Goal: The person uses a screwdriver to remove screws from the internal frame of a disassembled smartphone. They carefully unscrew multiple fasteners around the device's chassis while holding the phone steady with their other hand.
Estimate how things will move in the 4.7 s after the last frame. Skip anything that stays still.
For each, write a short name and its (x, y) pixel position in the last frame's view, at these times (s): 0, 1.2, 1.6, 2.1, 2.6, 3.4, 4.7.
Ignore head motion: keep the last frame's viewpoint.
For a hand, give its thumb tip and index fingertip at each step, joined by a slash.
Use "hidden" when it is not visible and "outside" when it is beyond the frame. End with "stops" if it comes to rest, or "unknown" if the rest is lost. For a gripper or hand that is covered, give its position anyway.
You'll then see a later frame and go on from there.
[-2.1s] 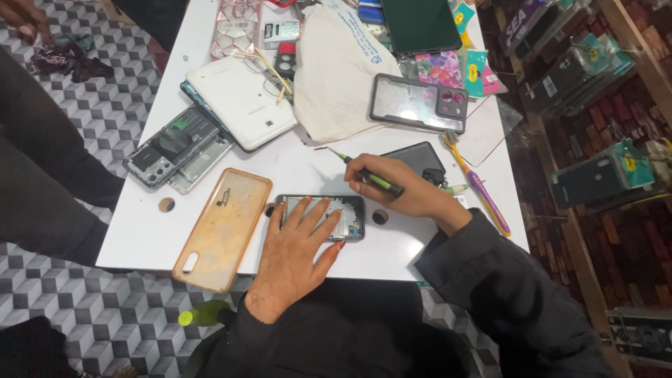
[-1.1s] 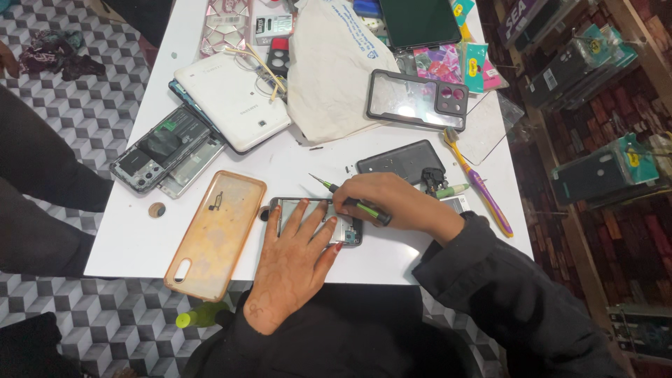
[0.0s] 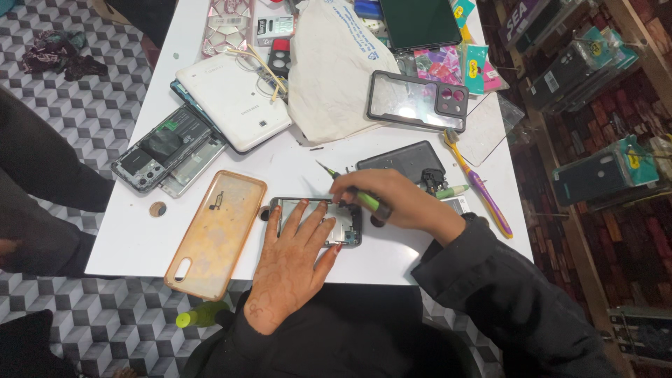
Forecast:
green and black precision screwdriver: (356, 192) (355, 170) (355, 170) (355, 170) (353, 171) (344, 190) (347, 194)
left hand: (335, 249)/(331, 219) (334, 249)/(331, 216) (335, 249)/(331, 217) (334, 248)/(331, 214) (336, 247)/(331, 211) (329, 294)/(331, 275) (335, 246)/(331, 216)
right hand: (346, 201)/(332, 188) (350, 192)/(357, 135) (349, 192)/(358, 134) (349, 195)/(356, 136) (347, 195)/(354, 137) (345, 207)/(348, 169) (349, 206)/(356, 183)

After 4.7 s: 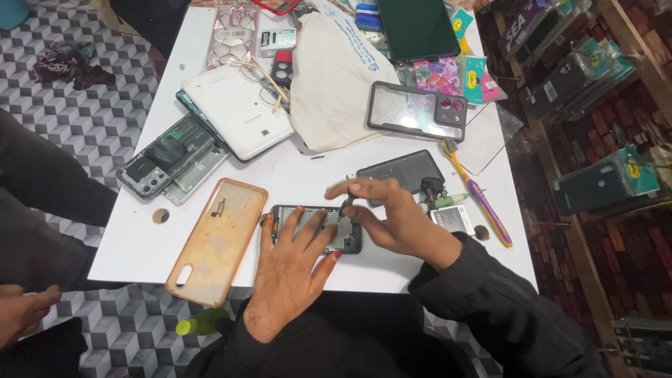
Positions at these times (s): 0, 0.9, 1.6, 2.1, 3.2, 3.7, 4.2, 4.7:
green and black precision screwdriver: (348, 202) (349, 196) (352, 197) (350, 195) (359, 184) (378, 161) (376, 170) (378, 173)
left hand: (335, 253)/(332, 224) (337, 257)/(333, 223) (337, 255)/(333, 221) (336, 254)/(333, 223) (335, 253)/(331, 225) (331, 259)/(326, 229) (222, 238)/(219, 231) (220, 232)/(221, 225)
right hand: (350, 213)/(357, 191) (348, 207)/(354, 180) (340, 214)/(357, 178) (342, 211)/(358, 174) (345, 204)/(375, 164) (371, 157)/(399, 124) (369, 169)/(392, 139) (370, 172)/(391, 142)

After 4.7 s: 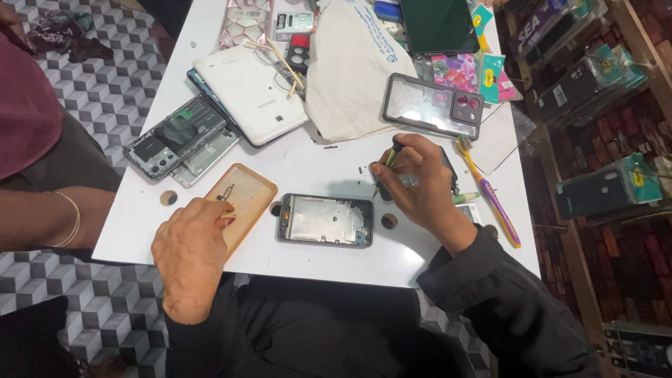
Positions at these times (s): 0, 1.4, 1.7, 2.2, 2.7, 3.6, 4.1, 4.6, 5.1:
green and black precision screwdriver: (386, 167) (392, 161) (391, 160) (388, 160) (389, 157) (376, 202) (373, 202) (358, 198) (350, 208)
left hand: (223, 218)/(224, 210) (310, 272)/(310, 258) (312, 270)/(311, 257) (244, 286)/(238, 276) (231, 277)/(247, 280) (360, 207)/(359, 202) (344, 209)/(348, 204) (324, 220)/(324, 223) (326, 221)/(326, 222)
right hand: (378, 166)/(403, 136) (382, 162)/(412, 131) (381, 162)/(410, 132) (378, 160)/(406, 129) (380, 156)/(407, 127) (358, 216)/(360, 202) (361, 205)/(361, 198) (356, 207)/(348, 193) (354, 212)/(340, 205)

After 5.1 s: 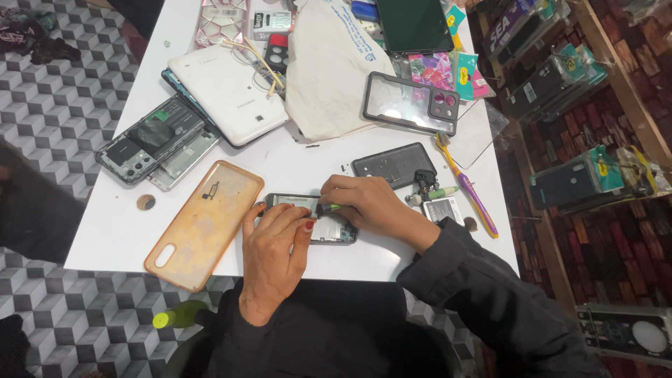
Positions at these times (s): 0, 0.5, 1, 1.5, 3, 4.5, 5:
green and black precision screwdriver: (334, 207) (336, 206) (332, 210) (328, 212) (356, 161) (345, 178) (340, 185)
left hand: (310, 221)/(311, 221) (310, 221)/(309, 220) (311, 223)/(311, 221) (312, 223)/(310, 222) (329, 233)/(322, 210) (331, 233)/(319, 220) (331, 234)/(318, 216)
right hand: (338, 211)/(324, 204) (335, 215)/(323, 202) (338, 216)/(327, 203) (339, 214)/(321, 203) (359, 160)/(377, 137) (342, 191)/(362, 161) (342, 196)/(355, 169)

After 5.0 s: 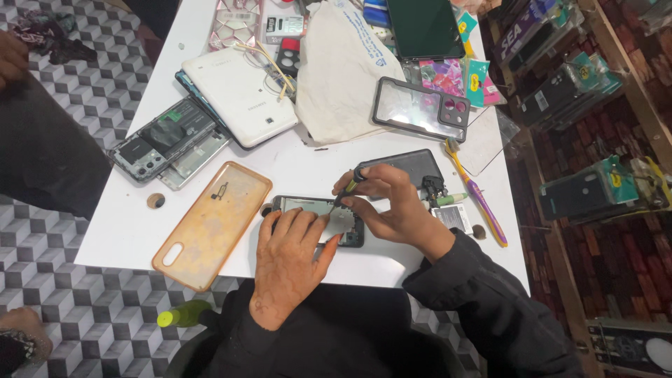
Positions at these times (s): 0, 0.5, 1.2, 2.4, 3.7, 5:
right hand: (349, 200)/(363, 174) (345, 200)/(360, 174) (342, 203)/(355, 176) (337, 205)/(364, 174) (339, 209)/(352, 186) (337, 214)/(352, 184)

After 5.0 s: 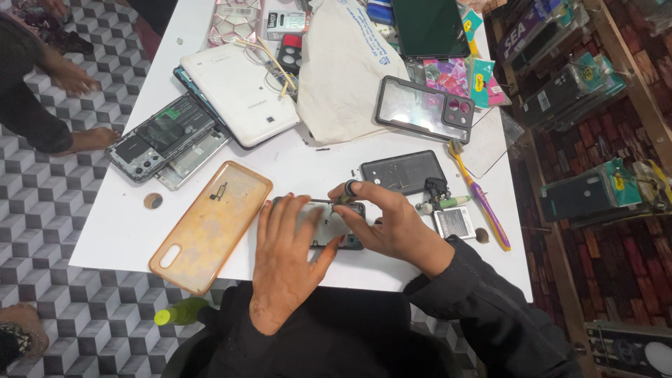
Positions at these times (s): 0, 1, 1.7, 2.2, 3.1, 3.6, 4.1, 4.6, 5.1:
left hand: (336, 242)/(317, 214) outside/(367, 373) outside outside/(368, 334) (342, 372)/(358, 337) (159, 224)/(207, 270) (343, 293)/(329, 254) (345, 260)/(324, 223) (346, 253)/(326, 220)

